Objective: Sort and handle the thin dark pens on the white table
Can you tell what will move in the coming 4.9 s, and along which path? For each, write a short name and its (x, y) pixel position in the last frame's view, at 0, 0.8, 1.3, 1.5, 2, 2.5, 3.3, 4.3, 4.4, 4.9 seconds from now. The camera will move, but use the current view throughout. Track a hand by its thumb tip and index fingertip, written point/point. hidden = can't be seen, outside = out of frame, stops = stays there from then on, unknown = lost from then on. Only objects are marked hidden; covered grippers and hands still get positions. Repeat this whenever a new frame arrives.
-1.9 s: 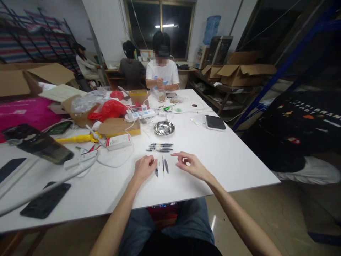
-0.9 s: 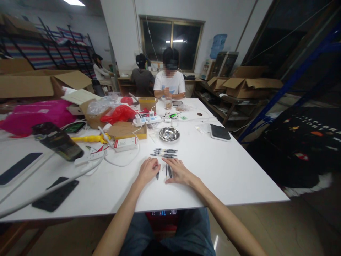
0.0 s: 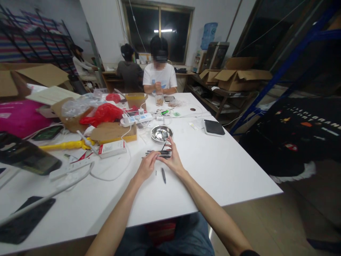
thin pen refill: (163, 147) (163, 151) (159, 157) (156, 158) (157, 158) hidden hidden hidden hidden hidden
left hand: (157, 156)/(161, 155) (158, 159)/(161, 158) (156, 160)/(158, 159) (151, 156)/(152, 156) (153, 157)/(155, 158) (154, 158)/(155, 159) (154, 158)/(155, 159) (145, 157)/(147, 160) (145, 156)/(147, 159) (148, 157)/(150, 160)
right hand: (157, 157)/(172, 135) (167, 150)/(169, 142) (161, 155)/(163, 154) (161, 154)/(161, 152) (162, 156)/(162, 149) (162, 156)/(162, 150) (161, 158)/(161, 151) (155, 174)/(154, 172) (154, 174)/(154, 174) (155, 170)/(154, 171)

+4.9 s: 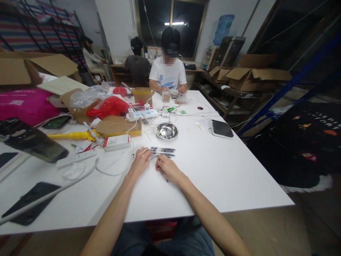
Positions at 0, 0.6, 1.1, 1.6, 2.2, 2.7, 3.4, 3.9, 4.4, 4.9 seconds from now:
pen barrel with dark clip: hidden (144, 152) (144, 155) (143, 157) (145, 154) (146, 155) (147, 155) (147, 156) (149, 156) (149, 161)
left hand: (151, 154)/(153, 156) (151, 154)/(153, 156) (152, 155)/(154, 158) (150, 155)/(152, 157) (153, 155)/(154, 158) (154, 156)/(156, 159) (155, 156)/(156, 159) (155, 156)/(156, 159) (157, 157)/(158, 160) (162, 162)/(163, 160)
right hand: (159, 167)/(157, 169) (157, 169)/(157, 169) (162, 163)/(160, 165) (155, 166)/(153, 165) (162, 160)/(160, 160) (165, 156)/(164, 156) (164, 156)/(163, 156) (166, 154)/(165, 155) (163, 157)/(162, 157) (164, 158)/(163, 154)

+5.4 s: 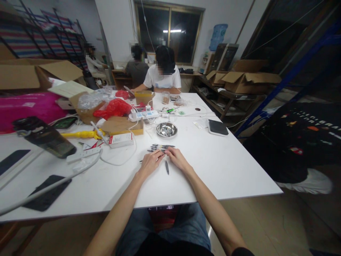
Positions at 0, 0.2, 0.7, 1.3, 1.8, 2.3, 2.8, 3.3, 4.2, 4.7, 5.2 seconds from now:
dark tapered pen grip section: (167, 168) (167, 168) (166, 161) (165, 154) stops
right hand: (165, 152)/(166, 156) (163, 162)/(170, 164) (169, 154)/(167, 154) (166, 155)/(163, 155) (166, 153)/(162, 154) (166, 154)/(165, 152) (166, 155)/(164, 153) stops

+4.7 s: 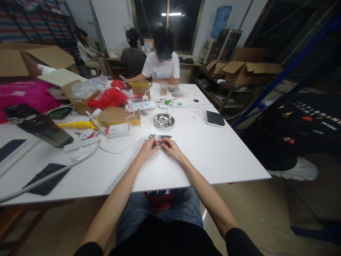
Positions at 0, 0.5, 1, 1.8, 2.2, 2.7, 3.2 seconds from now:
left hand: (157, 146)/(157, 145) (157, 145)/(158, 145) (153, 145)/(156, 135) (156, 145)/(157, 148) (159, 147)/(159, 148) (159, 146)/(158, 147) (158, 144)/(159, 141)
right hand: (162, 145)/(159, 143) (162, 145)/(159, 143) (161, 145)/(159, 144) (162, 142)/(162, 143) (161, 143)/(162, 147) (163, 140)/(165, 150) (163, 140)/(162, 144)

